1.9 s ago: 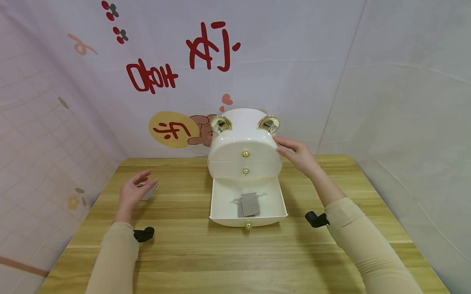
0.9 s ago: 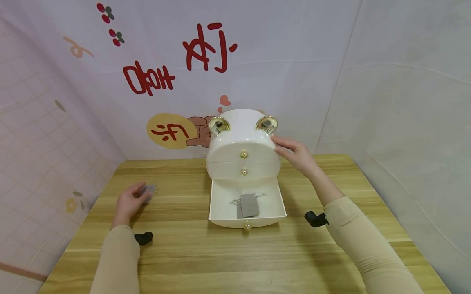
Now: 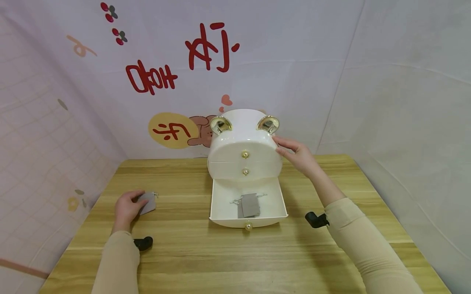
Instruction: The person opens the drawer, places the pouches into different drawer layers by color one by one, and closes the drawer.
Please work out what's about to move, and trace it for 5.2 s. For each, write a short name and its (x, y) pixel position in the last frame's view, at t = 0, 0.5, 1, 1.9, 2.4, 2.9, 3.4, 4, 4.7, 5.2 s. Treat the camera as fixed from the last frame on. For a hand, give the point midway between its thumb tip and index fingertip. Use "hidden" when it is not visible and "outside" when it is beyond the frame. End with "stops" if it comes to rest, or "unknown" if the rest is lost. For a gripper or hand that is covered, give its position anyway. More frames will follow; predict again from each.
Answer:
gray drawstring pouch: (147, 203) (148, 205) (150, 205) (174, 194) (193, 190) (214, 191) (231, 196) (236, 199) stops
left hand: (143, 197) (142, 200) (143, 200) (167, 187) (187, 181) (209, 180) (226, 183) (234, 190) (244, 208) (248, 228)

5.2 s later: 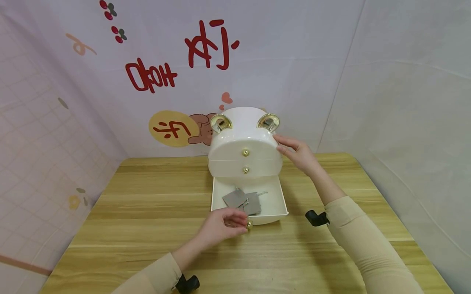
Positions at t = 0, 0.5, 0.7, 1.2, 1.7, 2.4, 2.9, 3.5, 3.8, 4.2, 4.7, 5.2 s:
white drawer with gold knob: (249, 203) (249, 203) (249, 203) (249, 203) (249, 203) (246, 194) (246, 190) (246, 185) stops
left hand: (248, 226) (247, 237) (247, 236) (248, 232) (250, 230) (247, 215) (247, 204) (246, 195) (245, 193) (245, 191) stops

